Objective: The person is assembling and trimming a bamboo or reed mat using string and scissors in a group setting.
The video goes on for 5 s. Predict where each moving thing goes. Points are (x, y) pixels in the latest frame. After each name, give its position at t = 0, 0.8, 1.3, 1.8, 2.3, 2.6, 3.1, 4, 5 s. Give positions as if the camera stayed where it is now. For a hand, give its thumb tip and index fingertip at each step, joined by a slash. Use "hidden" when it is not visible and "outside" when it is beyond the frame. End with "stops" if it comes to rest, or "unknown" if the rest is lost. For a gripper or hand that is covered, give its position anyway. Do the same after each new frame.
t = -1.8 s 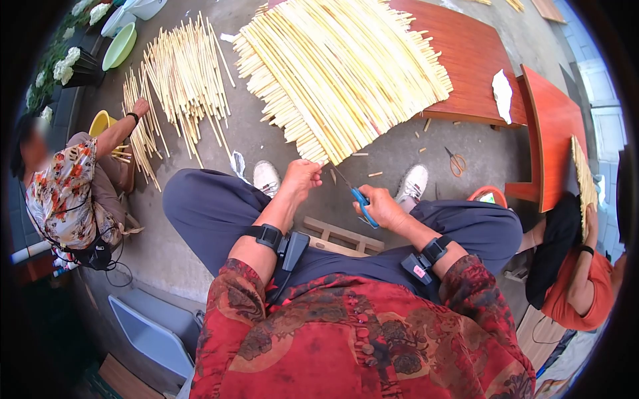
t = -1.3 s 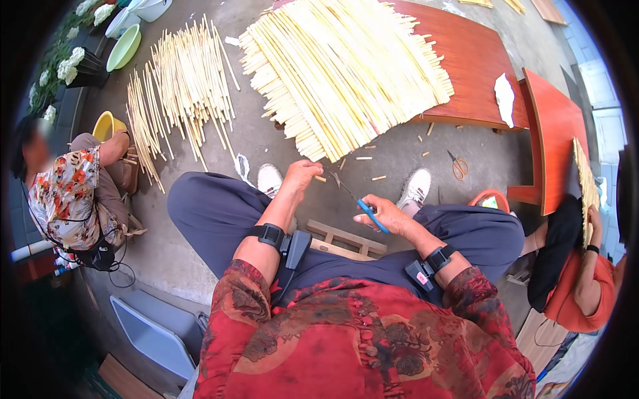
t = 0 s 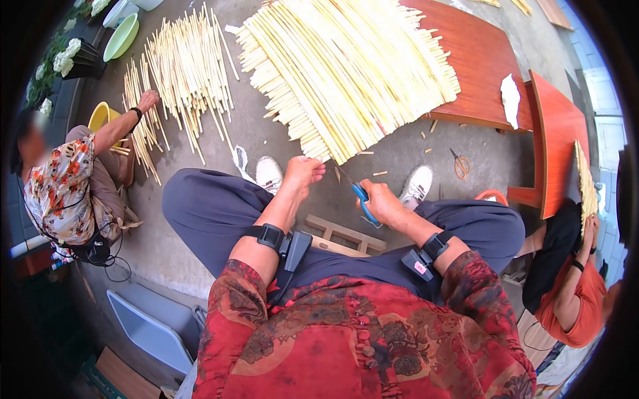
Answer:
left hand: (321, 157)/(321, 160) (322, 163)/(323, 164) (322, 164)/(322, 165) (325, 167)/(325, 171) (325, 168)/(327, 171) (324, 168)/(327, 167) (327, 170)/(328, 165) (329, 169)/(333, 172) (329, 169)/(327, 167)
right hand: (361, 200)/(365, 194) (354, 205)/(358, 203) (356, 206)/(360, 201) (371, 197)/(375, 189) (353, 209)/(358, 204) (355, 208)/(358, 207) (361, 212)/(364, 209) (363, 206)/(368, 204) (364, 206)/(370, 208)

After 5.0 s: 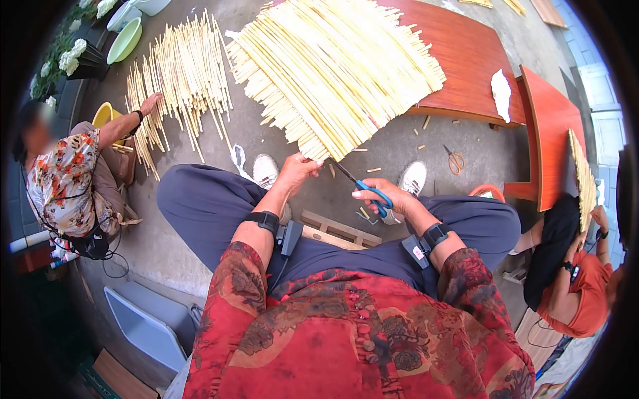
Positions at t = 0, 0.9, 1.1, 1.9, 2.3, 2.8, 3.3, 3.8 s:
blue-handled scissors: (361, 186) (357, 191) (355, 193) (360, 199) (352, 193) (351, 190) stops
left hand: (321, 161)/(319, 159) (319, 164)/(323, 169) (320, 166)/(324, 171) (321, 172)/(322, 177) (315, 168)/(312, 166) (310, 160)/(312, 165) (315, 160)/(317, 167) (316, 159)/(319, 165)
right hand: (354, 194)/(361, 198) (354, 199)/(354, 203) (350, 200)/(348, 204) (354, 209)/(365, 198) (341, 199)/(348, 204) stops

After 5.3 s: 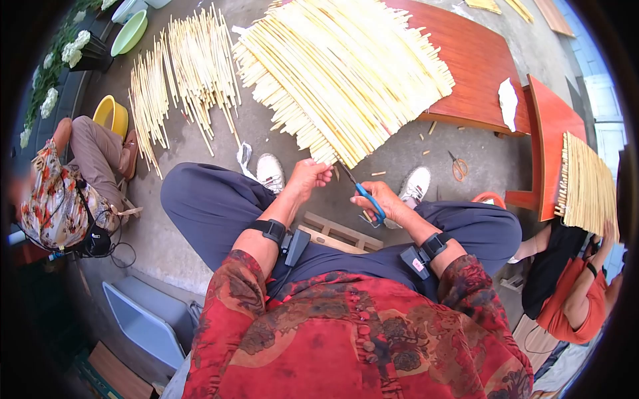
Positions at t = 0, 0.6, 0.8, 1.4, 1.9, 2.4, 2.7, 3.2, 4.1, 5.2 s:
blue-handled scissors: (362, 192) (362, 190) (362, 191) (354, 190) (353, 188) (353, 186) (354, 192) (356, 191) (348, 184) (354, 190)
left hand: (328, 163)/(330, 168) (326, 161)/(327, 164) (327, 162)/(327, 165) (314, 154)/(320, 161) (317, 158)/(321, 163) (316, 157)/(319, 163) (313, 154)/(317, 160) (314, 162)/(312, 160) (312, 150)/(313, 157) (318, 153)/(320, 159)
right hand: (353, 201)/(358, 202) (350, 198)/(354, 200) (350, 202)/(358, 202) (341, 199)/(351, 203) (340, 192)/(352, 203) (341, 196)/(352, 201) (345, 200)/(355, 198) (345, 202)/(353, 202) (333, 186)/(344, 196) (341, 197)/(348, 201)

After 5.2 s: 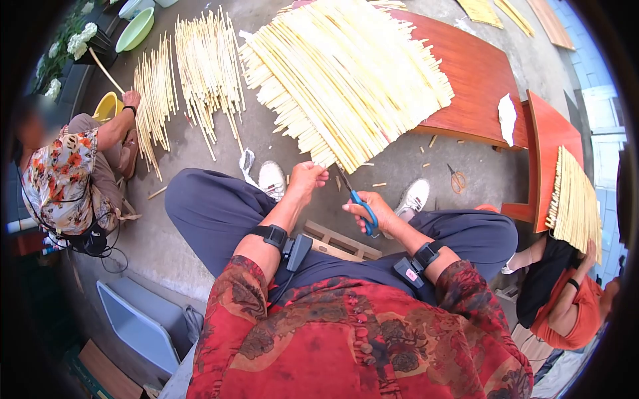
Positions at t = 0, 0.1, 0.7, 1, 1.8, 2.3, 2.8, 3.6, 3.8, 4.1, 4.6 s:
left hand: (322, 162)/(323, 168) (322, 163)/(324, 169) (318, 159)/(319, 165) (329, 176)/(328, 177) (325, 162)/(325, 166) stops
right hand: (344, 206)/(350, 210) (344, 203)/(351, 209) (360, 211)/(367, 204) (351, 214)/(359, 215) (347, 198)/(353, 207) (346, 199)/(354, 209) (348, 205)/(353, 209) (348, 203)/(355, 208) (349, 204)/(355, 207) (354, 206)/(357, 206) (349, 204)/(355, 207)

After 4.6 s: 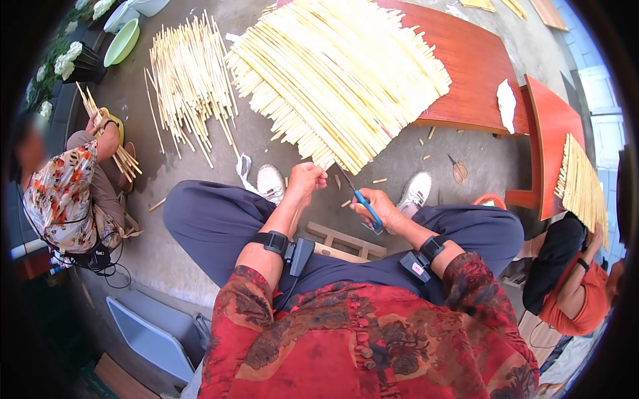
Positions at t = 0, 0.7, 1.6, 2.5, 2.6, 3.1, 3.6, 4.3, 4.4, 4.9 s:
blue-handled scissors: (360, 198) (363, 200) (371, 204) (364, 200) (366, 199) (366, 174) (362, 172) (371, 176) (367, 183) (356, 179)
large reed mat: (336, 77) (338, 78) (340, 80) (339, 72) (341, 71) (347, 69) stops
left hand: (324, 166)/(323, 171) (324, 167)/(324, 170) (333, 174)/(337, 181) (322, 162)/(329, 172) (325, 162)/(328, 173) (322, 169)/(316, 170) (332, 153)/(323, 152) (319, 150)/(325, 153) (320, 152)/(326, 155) (323, 150)/(327, 148)
right hand: (349, 206)/(355, 208) (358, 207)/(360, 206) (361, 214)/(373, 215) (354, 213)/(366, 208) (356, 206)/(369, 197) (364, 175)/(369, 153) (363, 172)/(365, 147) (358, 189)/(361, 179) (354, 193)/(358, 186) (345, 186)/(347, 187)

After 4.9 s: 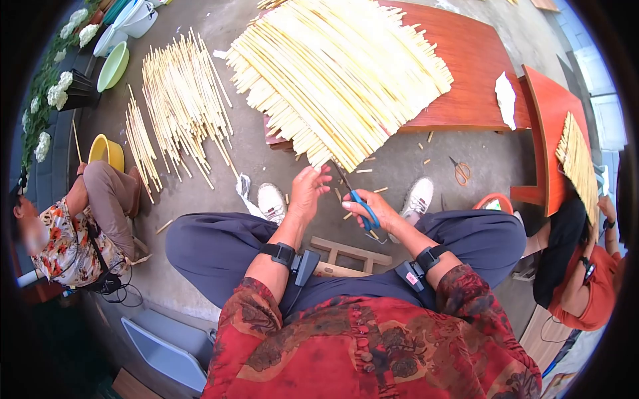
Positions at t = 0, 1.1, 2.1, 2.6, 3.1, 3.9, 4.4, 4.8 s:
blue-handled scissors: (355, 197) (358, 198) (354, 200) (362, 217) (365, 211) (361, 212) (358, 199) (362, 212)
large reed mat: (337, 77) (336, 78) (333, 73) (335, 85) (333, 86) (333, 88) (321, 80) (327, 84)
left hand: (319, 169)/(324, 166) (322, 169)/(328, 172) (313, 162)/(314, 166) (324, 176)/(325, 181) (326, 179)/(328, 184) (331, 179)/(330, 185) (334, 181)/(335, 188) (329, 176)/(331, 185)
right hand: (344, 205)/(347, 204) (352, 208)/(355, 205) (341, 207)/(350, 213) (352, 221)/(358, 226) (350, 216)/(359, 223) (357, 223)/(357, 223) (354, 218)/(361, 221) (363, 216)/(365, 212)

